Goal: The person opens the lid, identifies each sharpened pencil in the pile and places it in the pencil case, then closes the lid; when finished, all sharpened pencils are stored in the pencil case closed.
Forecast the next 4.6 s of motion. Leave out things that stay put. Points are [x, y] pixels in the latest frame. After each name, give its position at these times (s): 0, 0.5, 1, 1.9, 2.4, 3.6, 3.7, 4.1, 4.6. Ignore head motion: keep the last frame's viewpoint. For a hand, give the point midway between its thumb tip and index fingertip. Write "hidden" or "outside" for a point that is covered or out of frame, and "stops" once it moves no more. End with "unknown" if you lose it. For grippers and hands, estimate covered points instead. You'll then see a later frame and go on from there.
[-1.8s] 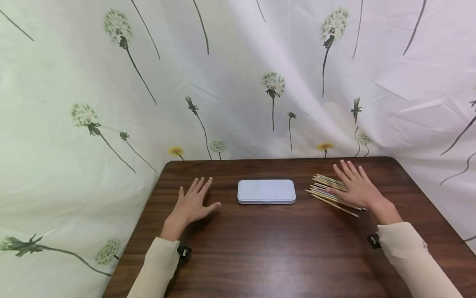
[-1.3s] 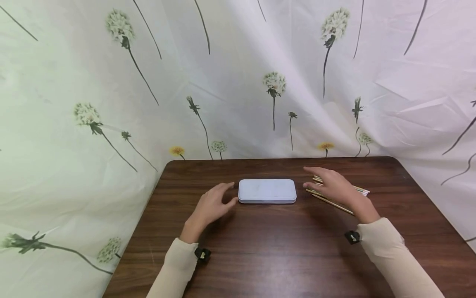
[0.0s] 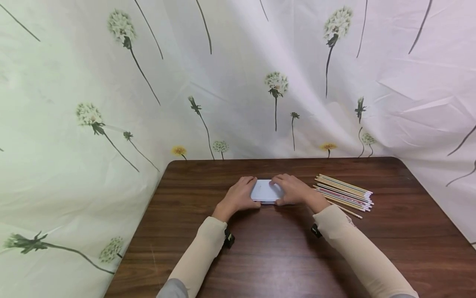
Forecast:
light blue pencil case: [268, 191] [268, 191] [268, 191] [269, 181] stops
left hand: [249, 190] [249, 190] [249, 190] [237, 189] stops
right hand: [263, 193] [263, 194] [263, 191] [280, 158] [282, 164] [325, 176] [329, 181] [334, 202] [335, 211]

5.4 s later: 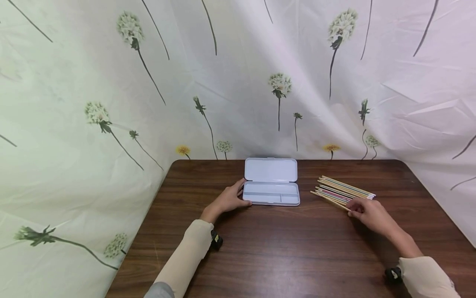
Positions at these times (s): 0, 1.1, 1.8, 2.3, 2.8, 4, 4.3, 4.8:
yellow sharpened pencil: [339, 204] [304, 179] [277, 175] [271, 182] [270, 189] hidden hidden hidden
right hand: [337, 211] [304, 180] [275, 176] [268, 182] [268, 188] [274, 184] [288, 179] [318, 179]

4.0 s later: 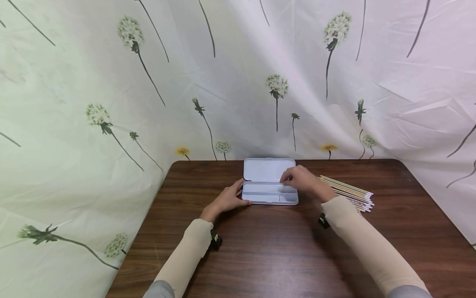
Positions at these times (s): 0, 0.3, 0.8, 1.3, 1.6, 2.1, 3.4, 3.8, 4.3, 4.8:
yellow sharpened pencil: hidden hidden hidden hidden [338, 198] [339, 198] [338, 196] [333, 190] [310, 178] [289, 171]
right hand: [273, 183] [287, 179] [315, 179] [339, 196] [343, 204] [346, 205] [346, 204] [339, 194] [315, 181] [294, 172]

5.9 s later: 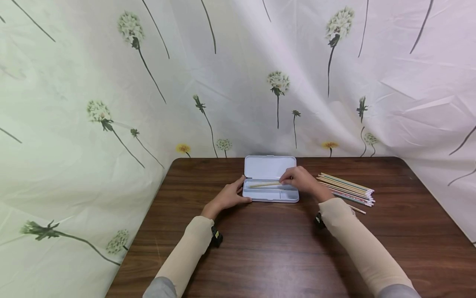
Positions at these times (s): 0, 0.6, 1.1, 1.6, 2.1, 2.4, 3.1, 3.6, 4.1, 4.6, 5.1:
green sharpened pencil: [341, 196] [341, 196] [341, 196] [341, 196] [341, 196] [341, 196] [341, 196] [341, 196] [341, 196] [339, 192] [327, 184]
right hand: [272, 183] [271, 188] [274, 185] [293, 173] [323, 173] [339, 180] [351, 203] [348, 204] [346, 204] [345, 200] [335, 187]

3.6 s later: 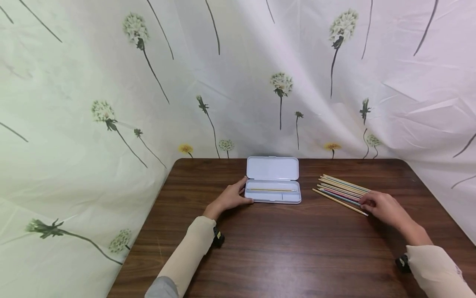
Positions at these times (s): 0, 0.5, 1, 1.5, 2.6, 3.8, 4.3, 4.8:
green sharpened pencil: [344, 198] [344, 198] [342, 194] [330, 185] [277, 175] [271, 187] stops
right hand: [350, 205] [349, 206] [348, 202] [338, 189] [282, 175] [276, 186] [278, 183] [302, 176]

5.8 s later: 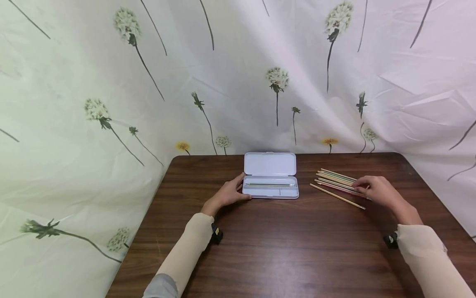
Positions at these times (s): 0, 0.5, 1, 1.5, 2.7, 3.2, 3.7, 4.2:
red sharpened pencil: [342, 190] [342, 190] [343, 190] [341, 191] [294, 166] [274, 168] [270, 176] [270, 183]
right hand: [344, 188] [346, 193] [345, 197] [343, 196] [296, 167] [276, 168] [271, 174] [271, 181]

